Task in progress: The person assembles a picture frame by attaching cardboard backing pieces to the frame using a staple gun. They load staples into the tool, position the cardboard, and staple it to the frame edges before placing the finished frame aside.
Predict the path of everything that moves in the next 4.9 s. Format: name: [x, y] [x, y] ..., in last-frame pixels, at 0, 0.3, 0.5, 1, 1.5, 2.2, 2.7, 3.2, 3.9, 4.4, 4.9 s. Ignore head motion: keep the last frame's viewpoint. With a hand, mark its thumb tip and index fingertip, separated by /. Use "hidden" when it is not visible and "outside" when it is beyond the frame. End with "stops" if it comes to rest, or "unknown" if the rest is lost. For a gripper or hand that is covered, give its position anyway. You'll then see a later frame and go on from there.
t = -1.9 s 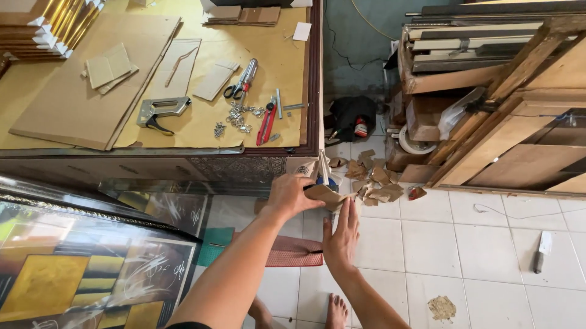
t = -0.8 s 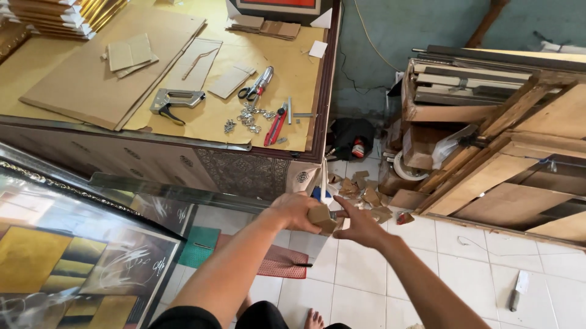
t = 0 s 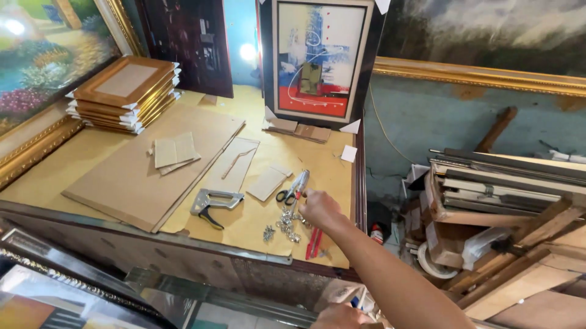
silver staple gun: [216, 202] [216, 202] [210, 202] [221, 197] [381, 270] outside outside outside outside outside [342, 202]
black glazed picture frame: hidden hidden hidden [226, 295] outside outside outside outside outside outside outside
right hand: [299, 212]/[302, 203] [276, 185]/[276, 181] [215, 204]/[219, 192] [214, 210]/[223, 192] [400, 281]/[398, 279] outside outside outside outside outside [345, 219]/[354, 211]

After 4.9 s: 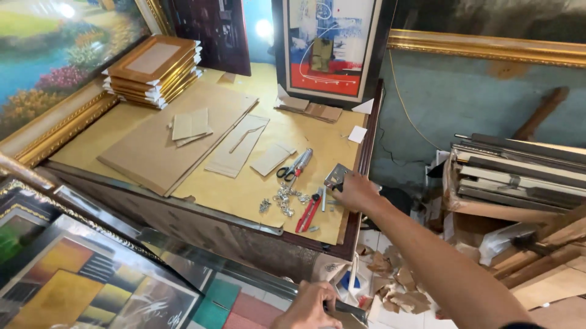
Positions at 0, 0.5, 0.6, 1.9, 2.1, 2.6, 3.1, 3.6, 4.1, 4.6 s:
silver staple gun: [338, 178] [333, 161] [335, 161] [339, 165] [339, 165] [339, 165] [339, 165] [339, 165] [339, 165] [332, 165]
folded cardboard corner piece: [349, 319] [347, 304] [348, 304] [350, 317] [349, 309] [349, 327] outside [358, 326] [359, 305] [357, 310]
black glazed picture frame: [243, 283] [244, 272] [241, 271] [252, 300] [249, 300] [248, 310] [246, 323] [255, 305] [259, 283] [255, 283]
left hand: [341, 324]/[332, 314] [340, 313]/[326, 300] [342, 312]/[326, 300] [346, 322]/[332, 312] [346, 322]/[329, 310] [345, 308]/[334, 305] outside/[345, 319] outside/[350, 308] [348, 322]/[349, 288] outside/[347, 292]
right hand: [334, 194]/[345, 188] [319, 167]/[329, 153] [325, 171]/[327, 164] [371, 318]/[358, 305] [359, 316]/[358, 309] [359, 328]/[353, 311] outside/[347, 317] [350, 301]/[352, 287] [334, 201]/[330, 175] [328, 180]/[342, 163]

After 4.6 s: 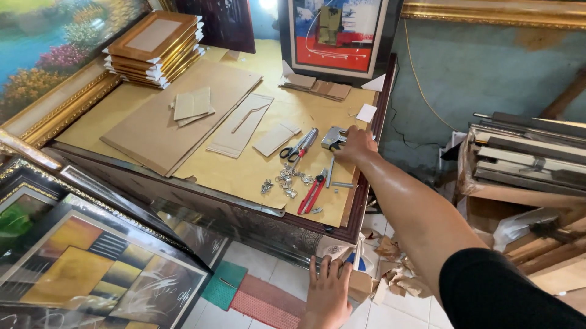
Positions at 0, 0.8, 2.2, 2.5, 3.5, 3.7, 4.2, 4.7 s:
silver staple gun: [338, 139] [369, 305] outside outside outside outside [348, 295] [330, 225]
folded cardboard corner piece: [360, 285] outside outside outside outside outside outside [353, 281]
black glazed picture frame: [256, 256] [226, 282] [216, 314] [213, 317] [216, 319] outside [230, 285] [262, 267]
left hand: [349, 303]/[350, 267] outside/[346, 326] outside outside outside outside outside [341, 301]/[339, 260]
right hand: [333, 153]/[349, 135] [381, 298]/[375, 297] outside outside outside outside [353, 325]/[359, 323] [327, 259]/[337, 250]

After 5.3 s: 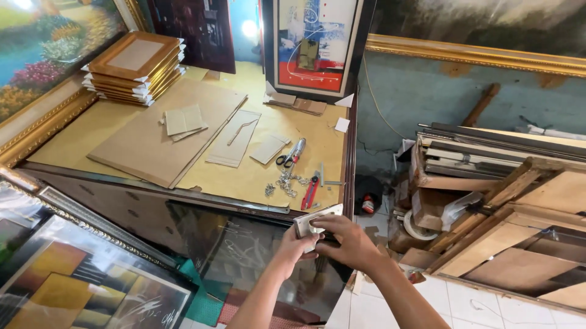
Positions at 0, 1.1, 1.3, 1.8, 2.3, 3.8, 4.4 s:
silver staple gun: [317, 222] [312, 196] [314, 197] [308, 195] [312, 196] [315, 205] [302, 197]
left hand: [320, 235]/[316, 225] [312, 216]/[305, 212] [315, 216]/[307, 211] [308, 215]/[301, 206] [309, 212]/[305, 206] [315, 216]/[314, 211] [301, 218]/[293, 209]
right hand: [320, 241]/[318, 220] [332, 184]/[333, 184] [332, 185]/[333, 185] [339, 165]/[339, 161] [311, 202]/[310, 196] [327, 194]/[321, 191] [329, 197]/[326, 193]

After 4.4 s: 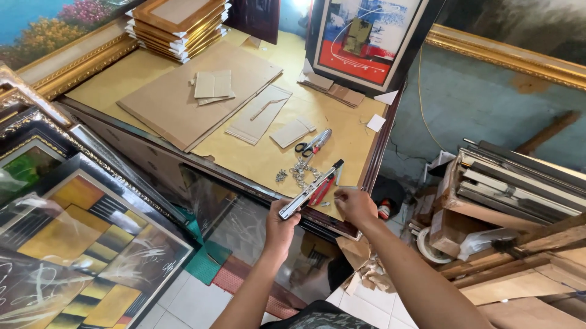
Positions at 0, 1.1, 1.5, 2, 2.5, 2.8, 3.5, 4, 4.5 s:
right hand: [337, 200]/[335, 195] [354, 184]/[352, 179] [311, 204]/[308, 200] [333, 176]/[334, 171] [334, 189]/[330, 187] [349, 185]/[341, 178] [334, 202]/[330, 197] [335, 198]/[337, 193] [310, 202]/[303, 201]

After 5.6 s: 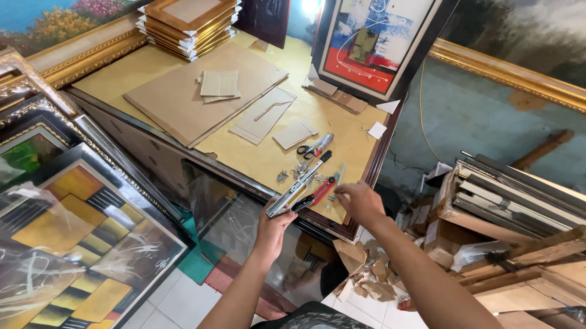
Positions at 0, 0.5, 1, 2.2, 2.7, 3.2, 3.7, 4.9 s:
silver staple gun: [295, 189] [302, 195] [313, 198] [306, 208] [304, 208] [312, 202] stops
left hand: [296, 214]/[287, 206] [295, 216]/[290, 205] [302, 219]/[299, 208] [303, 222]/[300, 213] [305, 219]/[302, 211] [309, 221]/[304, 216] [299, 220]/[293, 211] [299, 220]/[298, 210]
right hand: [336, 196]/[335, 192] [341, 188]/[341, 185] [358, 166]/[357, 168] [315, 200]/[315, 192] [314, 205]/[313, 201] [355, 168]/[358, 160] [356, 182]/[355, 179] [330, 198]/[326, 191]

